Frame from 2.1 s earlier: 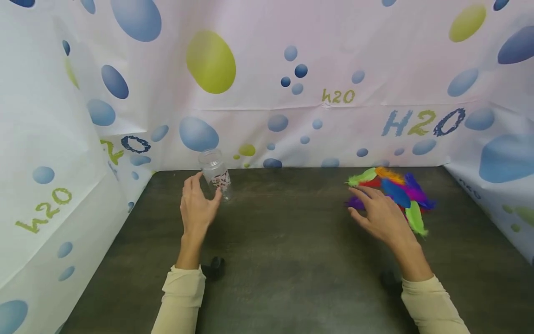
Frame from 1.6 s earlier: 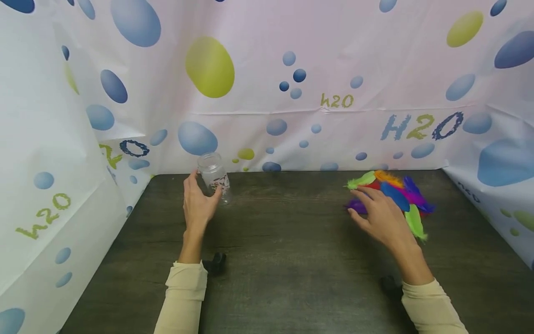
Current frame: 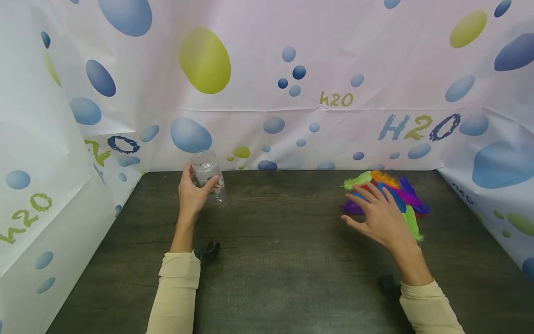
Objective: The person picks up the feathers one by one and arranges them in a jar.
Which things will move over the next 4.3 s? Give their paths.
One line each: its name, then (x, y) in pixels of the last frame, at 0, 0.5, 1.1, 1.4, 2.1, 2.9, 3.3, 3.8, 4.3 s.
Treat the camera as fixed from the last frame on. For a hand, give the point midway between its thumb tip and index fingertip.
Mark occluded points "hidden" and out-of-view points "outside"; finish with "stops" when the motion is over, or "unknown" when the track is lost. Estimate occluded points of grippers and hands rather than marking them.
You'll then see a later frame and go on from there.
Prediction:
clear plastic jar: (209, 177) (209, 177) (211, 179) (213, 180) (219, 184) stops
left hand: (204, 168) (206, 170) (207, 172) (210, 173) (214, 175) stops
right hand: (345, 208) (348, 206) (350, 204) (349, 203) (354, 201) (347, 193) (348, 190) (347, 187) (345, 184)

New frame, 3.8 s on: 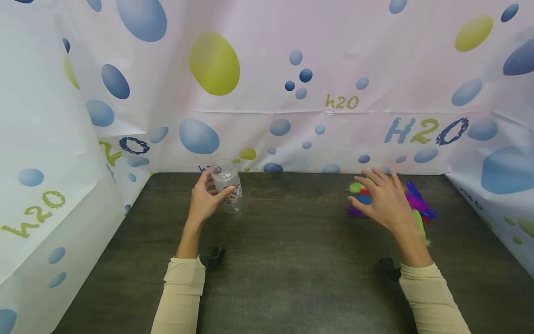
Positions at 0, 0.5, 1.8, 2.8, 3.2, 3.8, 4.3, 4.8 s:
clear plastic jar: (228, 186) (228, 186) (234, 190) (239, 192) (241, 194) (246, 196) (248, 197) (251, 199)
left hand: (224, 178) (224, 178) (230, 181) (235, 184) (236, 185) (241, 186) (244, 188) (247, 191)

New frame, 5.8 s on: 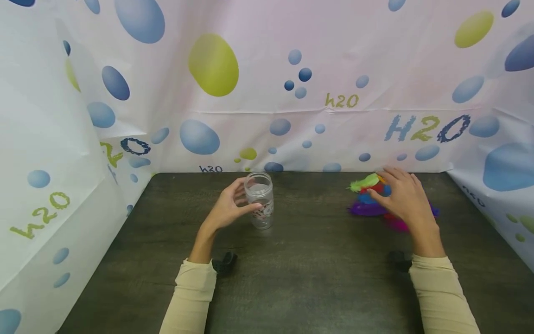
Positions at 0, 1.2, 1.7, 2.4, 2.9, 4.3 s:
clear plastic jar: (260, 200) (274, 205) (278, 207) (284, 210) (290, 211) (297, 213)
left hand: (256, 192) (271, 198) (275, 200) (282, 203) (286, 204) (294, 206)

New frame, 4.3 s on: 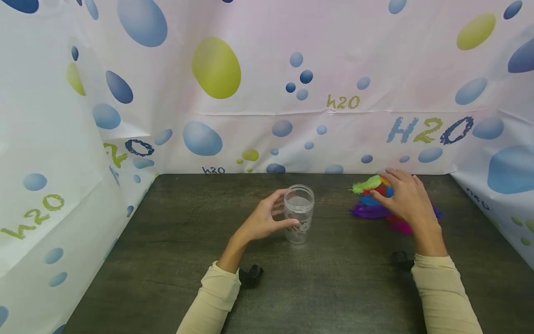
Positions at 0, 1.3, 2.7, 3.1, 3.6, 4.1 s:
right hand: (376, 184) (379, 184) (393, 182) (396, 181) (405, 180) (420, 185)

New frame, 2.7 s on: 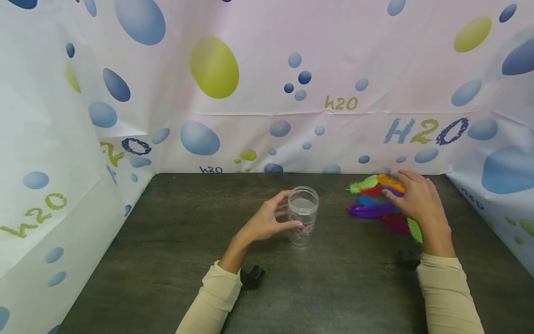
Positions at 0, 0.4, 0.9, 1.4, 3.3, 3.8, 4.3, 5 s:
long green feather: (415, 229) (415, 229) (415, 229) (415, 229) hidden (417, 200) (422, 189) (407, 180)
fluffy magenta feather: (400, 226) (400, 226) (400, 226) (400, 226) hidden (405, 210) (401, 180) (393, 186)
right hand: (390, 183) (393, 183) (402, 182) (417, 187) unknown

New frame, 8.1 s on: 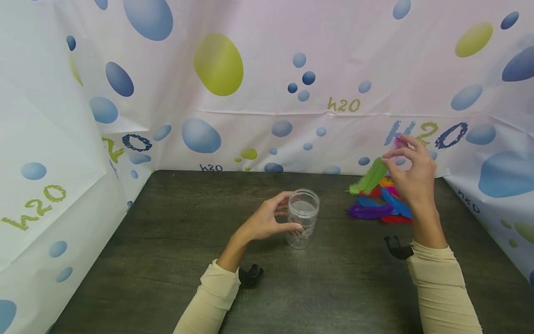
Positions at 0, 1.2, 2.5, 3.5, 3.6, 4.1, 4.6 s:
long green feather: (372, 176) (364, 179) (354, 169) (318, 171) (314, 177) (304, 202) (302, 210)
fluffy magenta feather: (395, 191) (398, 201) (404, 195) stops
right hand: (386, 156) (375, 160) (375, 134) (331, 140) (326, 145) (305, 173) (303, 180)

